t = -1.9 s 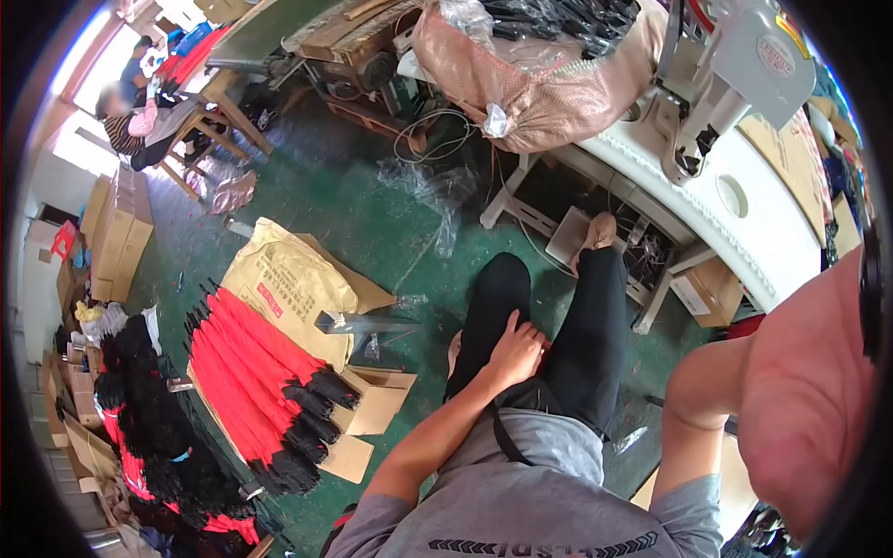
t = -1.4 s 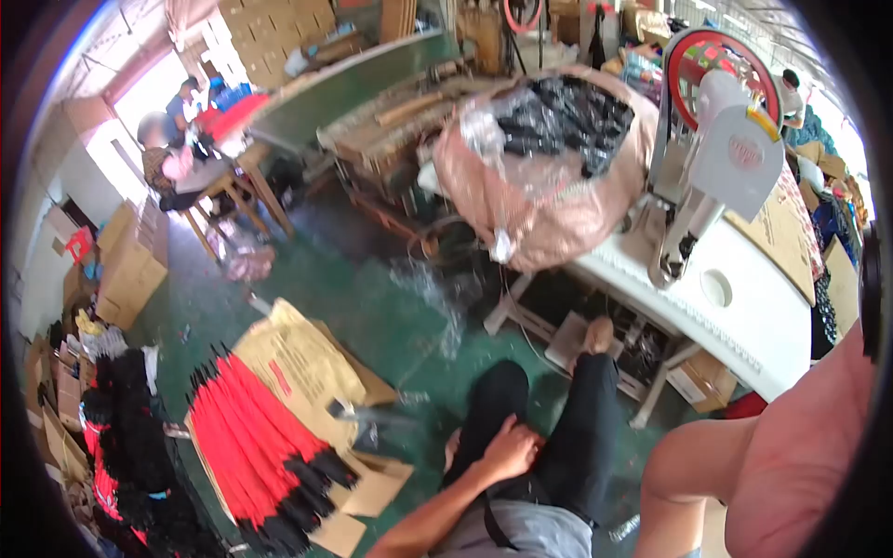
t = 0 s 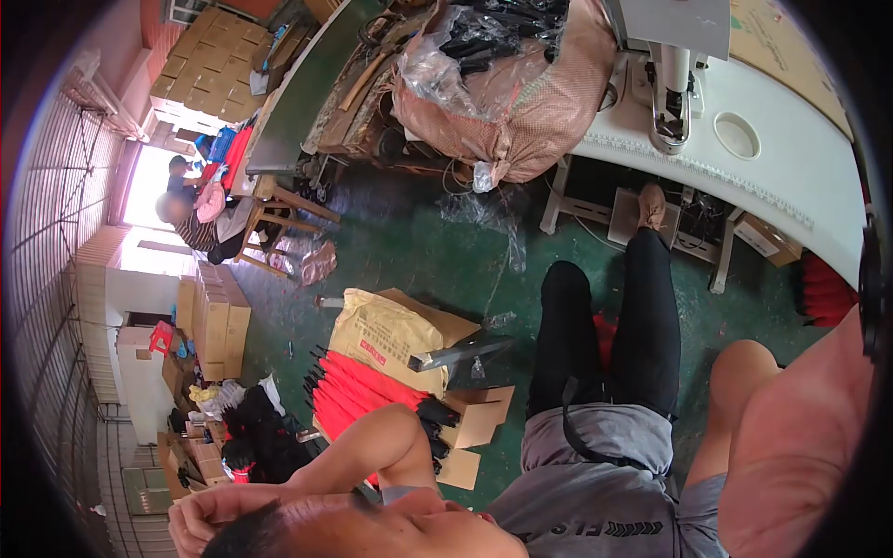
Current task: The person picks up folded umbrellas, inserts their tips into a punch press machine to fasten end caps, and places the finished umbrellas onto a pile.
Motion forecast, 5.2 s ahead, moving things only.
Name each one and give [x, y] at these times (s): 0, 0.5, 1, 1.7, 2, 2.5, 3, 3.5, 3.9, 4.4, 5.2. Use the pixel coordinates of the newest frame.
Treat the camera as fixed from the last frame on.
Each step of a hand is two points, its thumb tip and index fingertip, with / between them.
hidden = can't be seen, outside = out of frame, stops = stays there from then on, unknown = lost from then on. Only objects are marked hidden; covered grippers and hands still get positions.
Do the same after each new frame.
left hand: outside outside outside [315, 393]/[335, 378] [498, 305]/[504, 302] [574, 334]/[573, 327] [578, 335]/[579, 331] [576, 334]/[579, 329] [576, 332]/[578, 328] [582, 334]/[584, 329] [577, 344]/[578, 338]

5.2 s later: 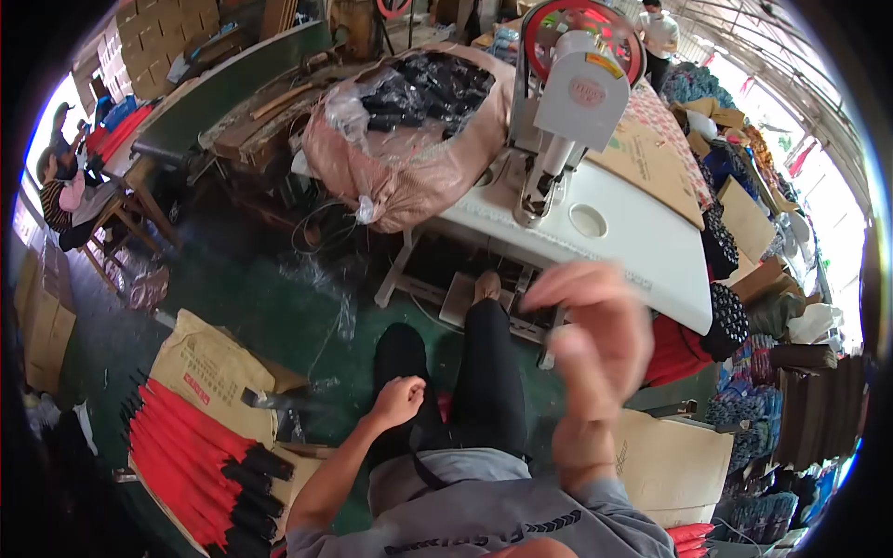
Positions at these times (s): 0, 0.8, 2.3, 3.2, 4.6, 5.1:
left hand: [421, 393]/[421, 388] [432, 390]/[434, 387] [431, 391]/[433, 387] [430, 392]/[433, 389] [405, 298]/[409, 292] [422, 285]/[432, 292]

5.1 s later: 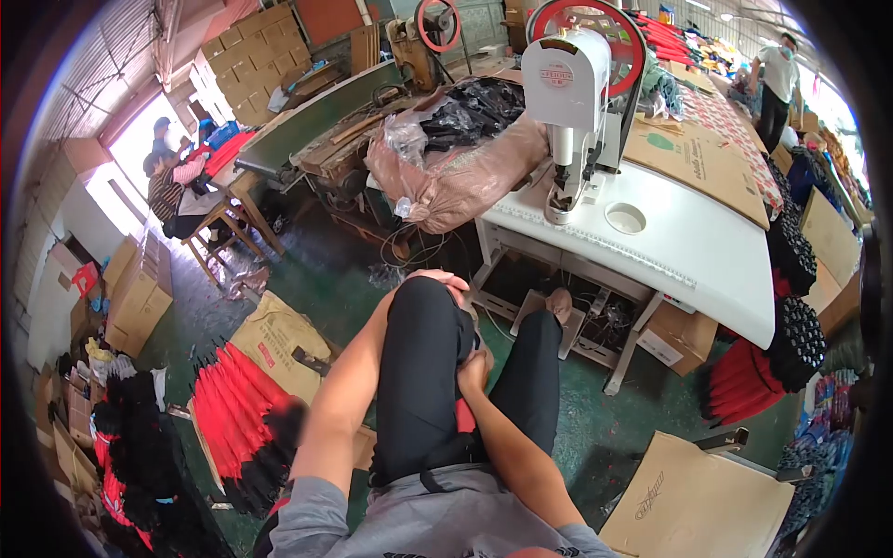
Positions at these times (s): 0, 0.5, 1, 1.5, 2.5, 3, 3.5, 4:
left hand: [450, 271]/[461, 280] [448, 272]/[466, 285] [437, 272]/[455, 282] [440, 274]/[458, 283] [453, 303]/[447, 288] [457, 327]/[433, 298] [458, 322]/[441, 301] [507, 368]/[511, 365]
right hand: [466, 344]/[473, 357] [478, 349]/[478, 356] [473, 355]/[478, 358] [464, 360]/[464, 364] [472, 366]/[476, 365] [495, 323]/[503, 304] [505, 325]/[509, 315] [510, 362]/[520, 347]

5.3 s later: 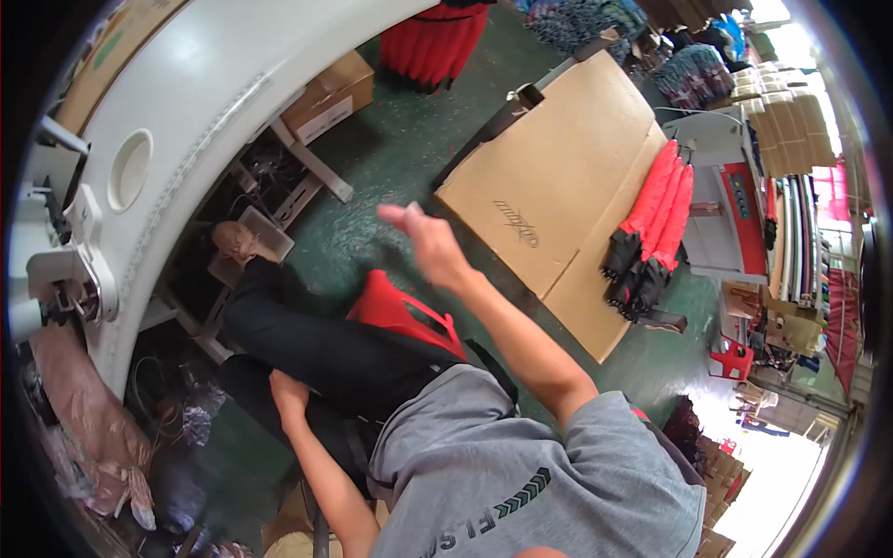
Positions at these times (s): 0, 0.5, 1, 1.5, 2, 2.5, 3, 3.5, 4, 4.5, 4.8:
pair of folded red umbrellas with black trim: [643, 216] [643, 216] [650, 211] [632, 211] [617, 203] [591, 192] [585, 188] [597, 187] [622, 181] hidden hidden
left hand: [304, 364]/[293, 352] [304, 363]/[295, 354] [306, 372]/[293, 361] [299, 375]/[291, 361] [295, 378]/[291, 370] [295, 378]/[290, 371] [294, 378]/[288, 369] [294, 376]/[288, 369] [295, 374]/[287, 368] [280, 531]/[249, 494] outside
right hand: [411, 212]/[392, 207] [505, 191]/[495, 195] [634, 215]/[659, 229] [613, 204]/[634, 214] [594, 200]/[639, 211] [564, 219]/[618, 208] [553, 212]/[609, 203] [572, 199]/[626, 200] [605, 170]/[595, 177] [567, 368]/[770, 233] outside

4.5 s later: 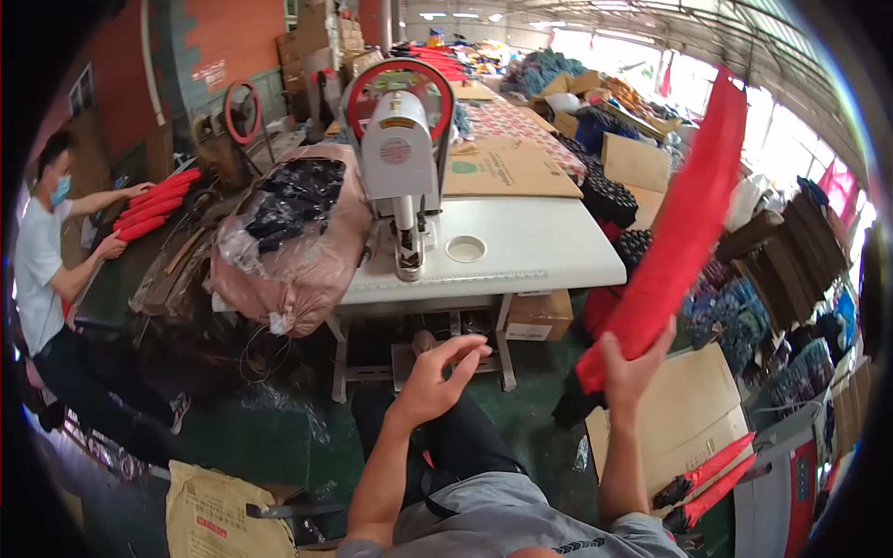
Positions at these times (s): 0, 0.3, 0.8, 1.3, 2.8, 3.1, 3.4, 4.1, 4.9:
pair of folded red umbrellas with black trim: [664, 272] [355, 319] [310, 362] [290, 343] [308, 338] [298, 353] [309, 359] stops
left hand: [476, 361]/[480, 345] [437, 367]/[418, 341] [374, 437]/[358, 408] [356, 413]/[334, 390] [370, 410]/[359, 392] [368, 419]/[353, 398] [376, 421]/[360, 396] [385, 441]/[357, 410] [386, 444]/[349, 407]
right hand: [614, 334]/[668, 313] [426, 414]/[476, 351] [366, 380]/[348, 373] [337, 373]/[337, 371] [331, 392]/[322, 358] [334, 405]/[324, 366] [344, 413]/[334, 369] [336, 410]/[327, 372] [334, 403]/[329, 375]

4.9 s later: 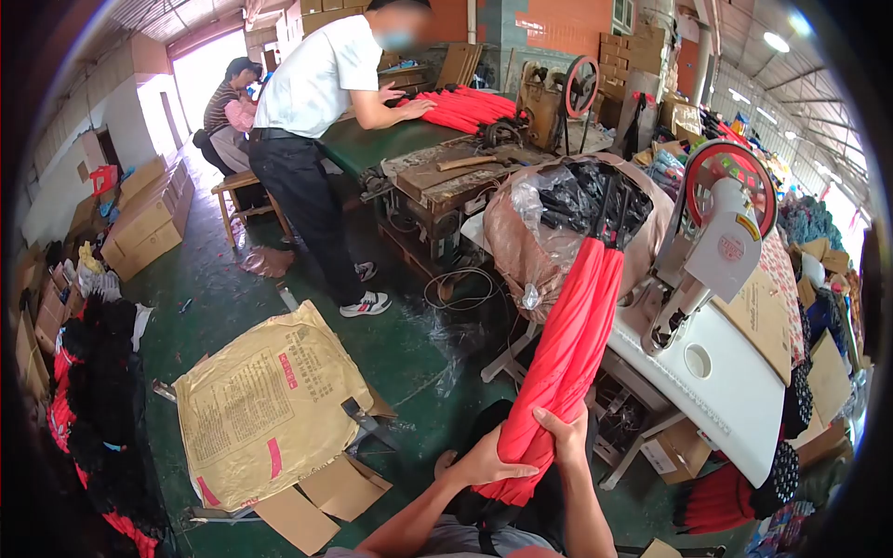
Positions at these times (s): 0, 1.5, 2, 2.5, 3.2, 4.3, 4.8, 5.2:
pair of folded red umbrellas with black trim: [564, 365] [561, 333] [524, 381] [557, 420] [598, 412] [599, 422] stops
left hand: [533, 469]/[531, 415] [533, 462]/[527, 391] [463, 487]/[469, 426] [456, 537]/[475, 491] [536, 504]/[545, 462] [527, 516]/[535, 475] [540, 509]/[547, 471] [542, 510]/[550, 470]
right hand: [537, 410]/[549, 382] [542, 375]/[549, 344] [537, 368]/[530, 348] [568, 396]/[564, 393] [621, 375]/[614, 371] [623, 387]/[618, 382] [625, 385]/[623, 379] [626, 385]/[625, 379]

